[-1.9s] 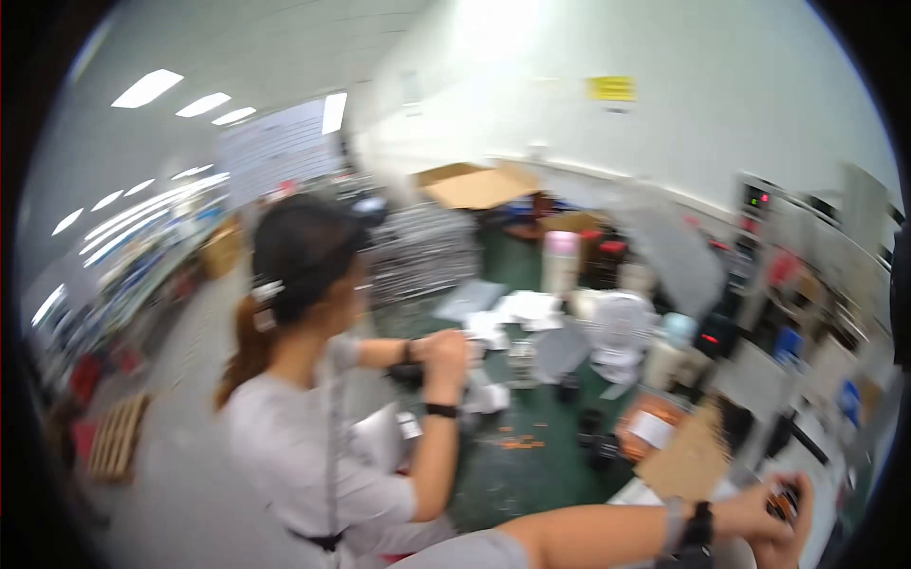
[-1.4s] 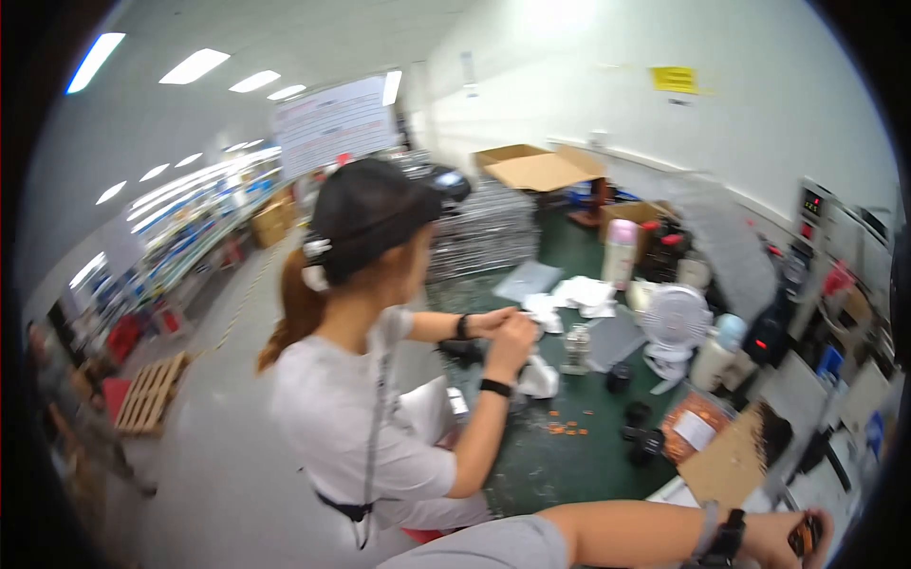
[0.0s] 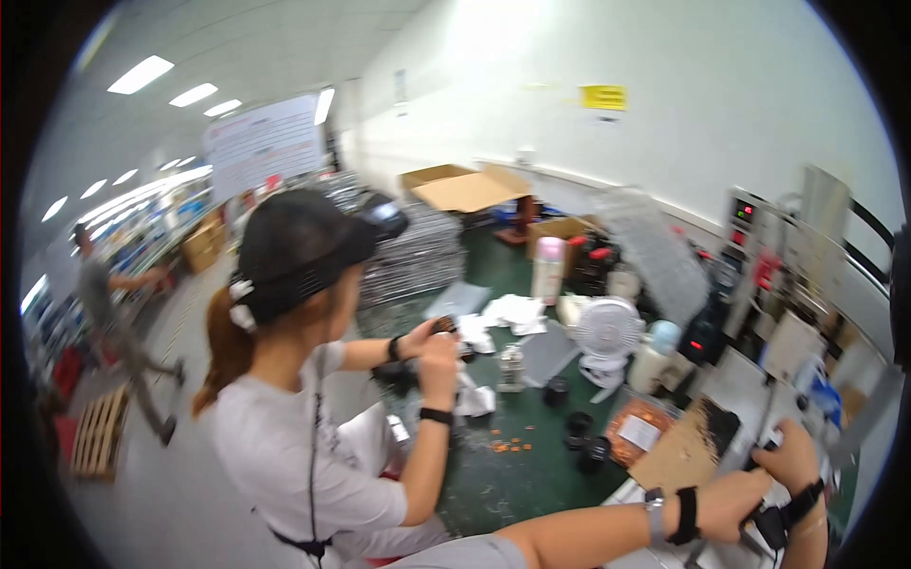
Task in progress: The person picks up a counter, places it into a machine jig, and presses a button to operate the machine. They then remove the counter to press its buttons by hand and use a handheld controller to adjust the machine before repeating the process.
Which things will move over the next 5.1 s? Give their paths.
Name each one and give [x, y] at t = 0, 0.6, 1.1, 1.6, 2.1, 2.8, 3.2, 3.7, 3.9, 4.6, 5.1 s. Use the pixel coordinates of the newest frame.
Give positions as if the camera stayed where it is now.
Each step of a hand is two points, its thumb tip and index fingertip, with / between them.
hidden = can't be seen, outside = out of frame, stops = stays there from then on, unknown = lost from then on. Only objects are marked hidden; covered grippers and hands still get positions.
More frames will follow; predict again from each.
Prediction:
stack of black counters with orange buttons: hidden [767, 463] [756, 498] [753, 510] [752, 512] [750, 514] [751, 505] [762, 498] [760, 504] [754, 526] outside
left hand: [741, 521]/[754, 494] [768, 486]/[772, 456] [755, 526]/[777, 481] [753, 540]/[779, 479] [749, 547]/[777, 480] [747, 550]/[779, 480] [752, 538]/[778, 477] [770, 523]/[779, 473] [772, 527]/[776, 479] outside/[746, 497] outside/[744, 543]
right hand: [761, 455]/[778, 434] [806, 462]/[819, 424] [732, 536]/[773, 481] [733, 538]/[769, 488] [730, 543]/[767, 488] [735, 539]/[769, 492] [734, 534]/[768, 487] [734, 527]/[785, 490] [740, 527]/[787, 496] [737, 547]/[762, 508] outside

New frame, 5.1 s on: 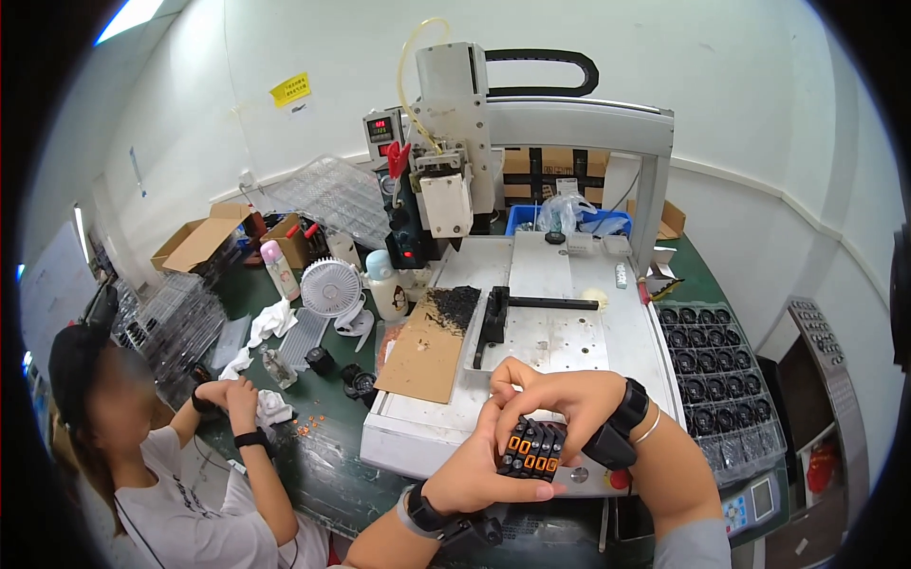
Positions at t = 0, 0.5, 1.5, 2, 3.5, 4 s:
stack of black counters with orange buttons: [534, 448] [544, 463] [547, 467] [549, 465] hidden hidden
left hand: [548, 489]/[533, 392] [564, 502]/[546, 409] [567, 504]/[547, 418] [579, 500]/[548, 427] [313, 470]/[306, 453] [339, 447]/[316, 403]
right hand: [559, 466]/[507, 446] [583, 480]/[520, 464] [587, 478]/[525, 469] [579, 473]/[524, 467] [498, 402]/[490, 357] [684, 280]/[668, 264]

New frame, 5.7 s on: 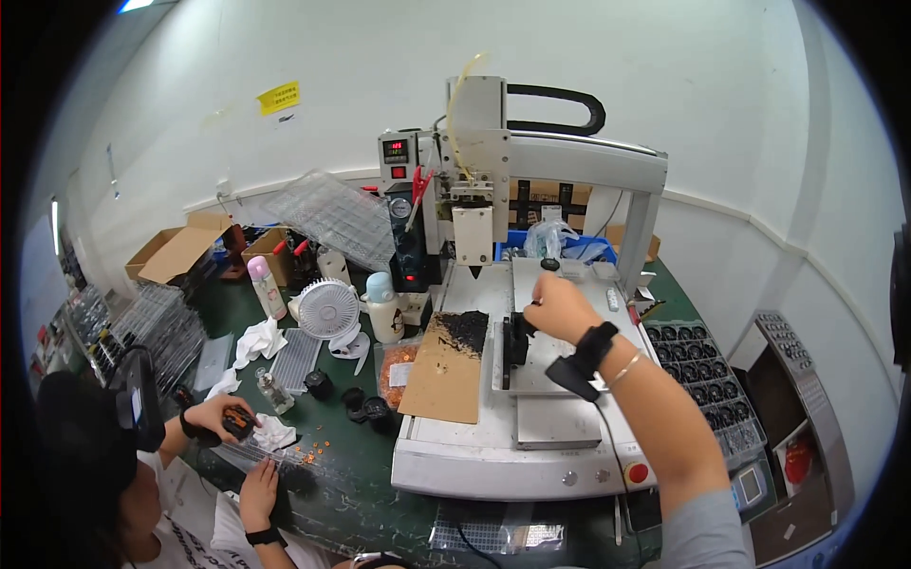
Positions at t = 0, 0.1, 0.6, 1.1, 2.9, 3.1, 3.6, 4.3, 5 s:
left hand: outside outside outside [494, 297]/[497, 300] [474, 339]/[425, 297] [475, 334]/[426, 297] [461, 336]/[414, 308] [581, 465]/[587, 460] [565, 487]/[581, 482]
right hand: [540, 311]/[547, 297] [520, 309]/[527, 298] [524, 315]/[526, 314] [535, 342]/[533, 340] [624, 512]/[639, 477] [648, 507]/[672, 468] [648, 507]/[670, 473] [633, 515]/[670, 485] [632, 515]/[669, 485]

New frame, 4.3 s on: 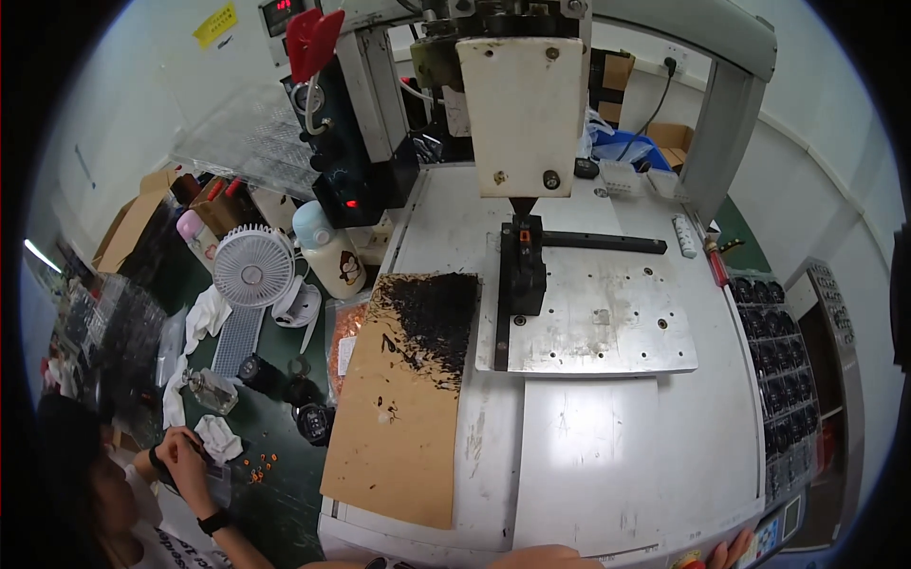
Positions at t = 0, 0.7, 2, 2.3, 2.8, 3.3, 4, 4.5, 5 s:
black counter with orange button: [525, 239] [525, 239] [525, 239] [525, 239] [525, 239] [525, 239] [537, 294] [514, 262] [503, 423]
black counter with orange button: hidden hidden hidden [757, 413] [743, 403] [745, 382] [589, 360] [604, 362] [586, 288]
left hand: outside outside [554, 463]/[531, 469] [509, 358]/[495, 364] [492, 333]/[485, 334] [466, 250]/[464, 271] [551, 325]/[523, 328] [513, 296]/[490, 297] [512, 410]/[471, 440]
right hand: outside/[722, 546] [665, 563]/[719, 533] [775, 454]/[778, 445] [760, 425]/[771, 402] [733, 414]/[740, 394] [740, 391]/[738, 378] [603, 338]/[565, 314] [604, 355]/[577, 300] [585, 290]/[570, 257]

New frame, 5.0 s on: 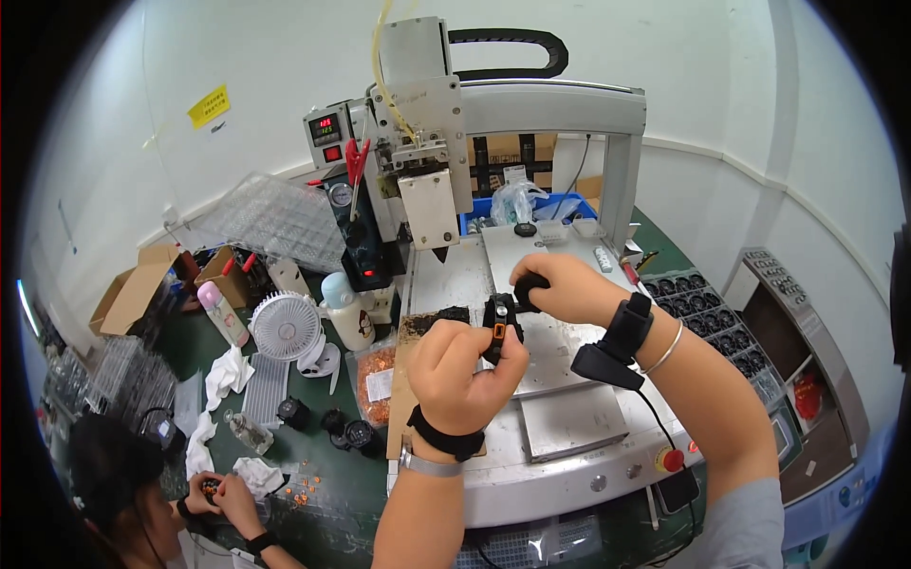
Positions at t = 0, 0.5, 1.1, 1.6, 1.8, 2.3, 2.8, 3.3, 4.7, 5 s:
black counter with orange button: [500, 324] [469, 320] [446, 319] [366, 413] [339, 488] [343, 504] [347, 517] [350, 528] stops
black counter with orange button: [530, 292] hidden hidden [499, 311] stops
cardboard sheet with black glue stains: [408, 363] [408, 363] [408, 363] [408, 363] [408, 363] [408, 363] [432, 366] [405, 367] [421, 375] [421, 375]
gray handheld controller: hidden hidden hidden [757, 458] [759, 452] [763, 446] [831, 438] [723, 387] [621, 372] [622, 368]
left hand: [502, 333]/[488, 345] [483, 328]/[467, 345] [466, 319]/[448, 335] [385, 409]/[371, 421] [354, 491]/[343, 495] [422, 459]/[390, 436] [457, 333]/[386, 297] [413, 306]/[356, 307] [610, 460]/[594, 368] [605, 462]/[590, 367]
right hand: [531, 296]/[519, 280] [505, 299]/[511, 295] [468, 307]/[474, 279] [820, 416]/[826, 372] [749, 469]/[781, 447] [747, 453]/[781, 440] [822, 477]/[813, 432] [756, 400]/[703, 360] [621, 425]/[636, 362] [624, 423]/[638, 366]

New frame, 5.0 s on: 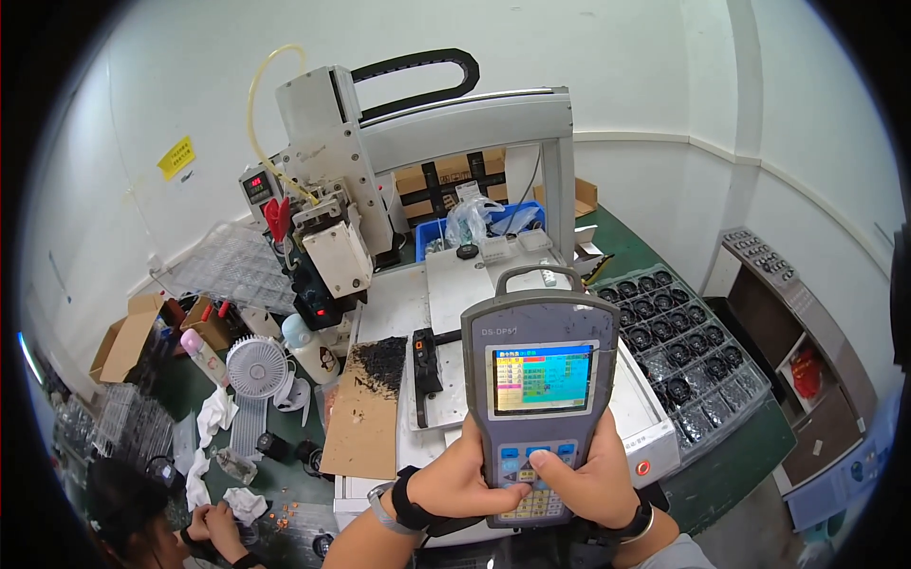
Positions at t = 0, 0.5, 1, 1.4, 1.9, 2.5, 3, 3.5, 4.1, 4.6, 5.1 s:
cardboard sheet with black glue stains: [364, 407] [364, 407] [364, 407] [364, 407] [364, 407] [364, 407] [375, 410] [400, 397] [385, 400] [382, 392] [388, 390]
gray handheld controller: [539, 398] [541, 403] [595, 367] [598, 370] [601, 397] [760, 454] [729, 487] stops
left hand: [527, 494]/[511, 397] [528, 496]/[512, 404] [535, 469]/[532, 394] [539, 499]/[527, 398] [541, 514]/[532, 410] [525, 476]/[540, 397] [371, 361]/[337, 335] [416, 395]/[368, 359] [394, 375]/[349, 346] [395, 372]/[349, 339] [395, 374]/[353, 338]
right hand: [537, 458]/[562, 394] [541, 463]/[565, 400] [583, 419]/[606, 368] [583, 425]/[604, 372] [605, 460]/[616, 398] [771, 456]/[779, 449] [572, 561]/[554, 530] [545, 529]/[548, 499] [544, 528]/[550, 501] [552, 529]/[554, 508] [657, 497]/[669, 455]

